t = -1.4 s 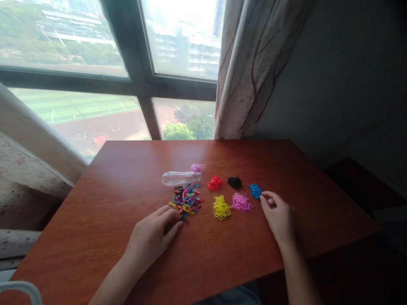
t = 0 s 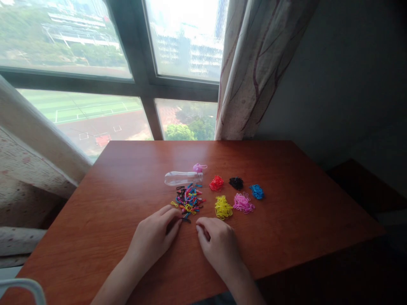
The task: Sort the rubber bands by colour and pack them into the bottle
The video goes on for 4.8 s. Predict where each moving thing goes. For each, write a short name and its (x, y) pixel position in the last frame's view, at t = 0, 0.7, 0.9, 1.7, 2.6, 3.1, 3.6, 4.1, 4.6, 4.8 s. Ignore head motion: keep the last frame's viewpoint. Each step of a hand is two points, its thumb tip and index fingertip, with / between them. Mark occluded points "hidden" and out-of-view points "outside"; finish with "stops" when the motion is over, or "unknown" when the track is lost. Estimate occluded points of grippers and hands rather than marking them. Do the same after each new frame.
black rubber band: (187, 220) (187, 220) (187, 220) (187, 220) (187, 220) (191, 220) (194, 220) (239, 184) (234, 181) hidden
right hand: (202, 227)/(197, 229) (197, 218)/(195, 212) (197, 215)/(194, 217) (199, 217)/(196, 220) (199, 221)/(195, 223) (199, 221)/(195, 222) (198, 222)/(195, 226) (243, 184)/(241, 186) (239, 182)/(238, 184) (239, 183)/(239, 185)

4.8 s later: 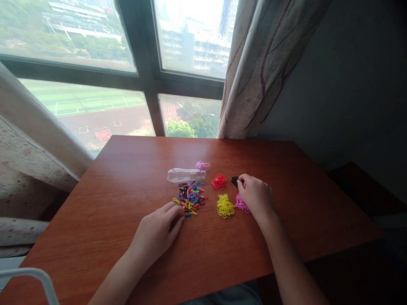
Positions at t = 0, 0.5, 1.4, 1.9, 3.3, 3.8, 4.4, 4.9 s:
yellow rubber band: (194, 213) (194, 213) hidden hidden (194, 217) (192, 218) (227, 203) hidden
black rubber band: hidden (185, 213) (236, 175) hidden hidden hidden hidden hidden
left hand: (181, 218)/(184, 218) (182, 216)/(185, 218) (232, 172)/(231, 173) (229, 181)/(227, 182) (185, 220)/(186, 219) (184, 222)/(189, 219) (183, 219)/(186, 218) (185, 220)/(185, 219)
right hand: (241, 182)/(241, 184) (215, 217)/(212, 220) (210, 227)/(206, 232) (210, 227)/(206, 232) (201, 221)/(197, 224) (200, 222)/(195, 224) (233, 206)/(229, 205) (219, 216)/(214, 215)

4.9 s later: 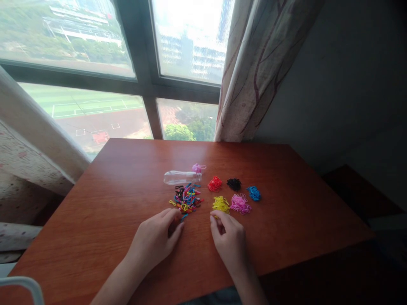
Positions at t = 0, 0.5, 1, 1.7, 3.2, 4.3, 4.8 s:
blue rubber band: (185, 217) (187, 218) (189, 225) (259, 196) hidden hidden hidden
dark brown rubber band: hidden hidden (181, 213) (182, 213) (207, 197) hidden hidden
left hand: (180, 223)/(181, 222) (178, 224)/(183, 224) (174, 217)/(176, 216) (174, 218)/(176, 214) (200, 197)/(200, 199) (219, 178)/(217, 181) (176, 200)/(176, 197)
right hand: (215, 218)/(209, 217) (196, 226)/(190, 220) (195, 224)/(191, 227) (262, 195)/(261, 196) (198, 234)/(193, 238) (197, 234)/(193, 237) (199, 228)/(194, 219)

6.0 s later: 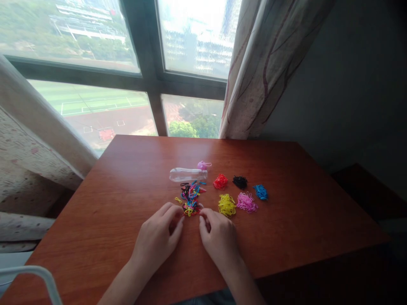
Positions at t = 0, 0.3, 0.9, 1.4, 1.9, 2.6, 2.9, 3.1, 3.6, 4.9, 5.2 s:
red rubber band: (196, 213) (196, 213) (196, 218) (193, 223) (197, 199) (219, 178) hidden hidden hidden hidden hidden
yellow rubber band: hidden hidden hidden hidden hidden hidden hidden hidden (195, 218) (226, 215) (224, 216)
left hand: (182, 218)/(183, 219) (184, 219)/(189, 216) (186, 221)/(188, 222) (189, 226)/(192, 228) (194, 203)/(194, 204) (216, 180)/(217, 180) (202, 188)/(202, 189) (193, 197)/(196, 198) (183, 217)/(186, 216) stops
right hand: (205, 219)/(200, 218) (204, 217)/(200, 215) (204, 220)/(199, 221) (206, 219)/(200, 221) (205, 222)/(199, 224) (204, 223)/(198, 224) (205, 221)/(200, 224) (205, 221)/(200, 222) (200, 221)/(198, 222) (230, 217)/(228, 221) (228, 218)/(226, 223)

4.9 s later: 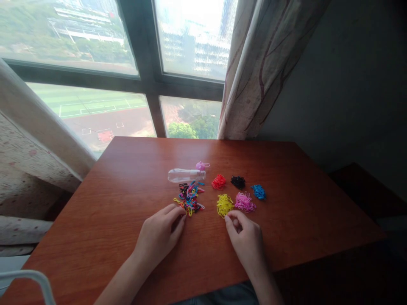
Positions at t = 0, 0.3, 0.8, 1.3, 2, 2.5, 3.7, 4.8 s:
black rubber band: hidden hidden hidden (198, 208) (198, 207) (197, 211) (237, 180) hidden
right hand: (228, 217)/(226, 221) (226, 218)/(224, 223) (222, 219)/(220, 225) (199, 222)/(197, 228) (201, 215)/(199, 205) (202, 217)/(197, 212) (241, 181)/(240, 183) (235, 186)/(229, 182)

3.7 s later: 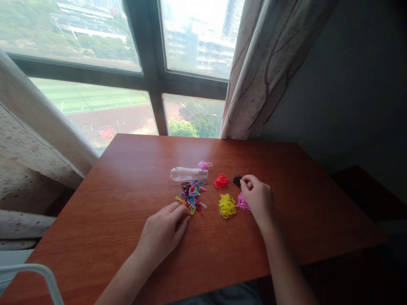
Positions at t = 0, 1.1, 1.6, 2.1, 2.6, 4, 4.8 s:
red rubber band: (201, 213) (201, 213) (201, 213) (201, 213) (201, 213) (200, 214) (214, 189)
left hand: (187, 216)/(188, 218) (187, 218)/(190, 218) (187, 218)/(189, 219) (187, 217)/(189, 218) (187, 218)/(189, 219) (192, 221)/(194, 222) (199, 206)/(197, 210)
right hand: (243, 181)/(242, 182) (238, 185)/(231, 181) (224, 209)/(217, 206) (235, 184)/(234, 183) (234, 183)/(234, 184) (212, 218)/(205, 217) (214, 222)/(205, 220)

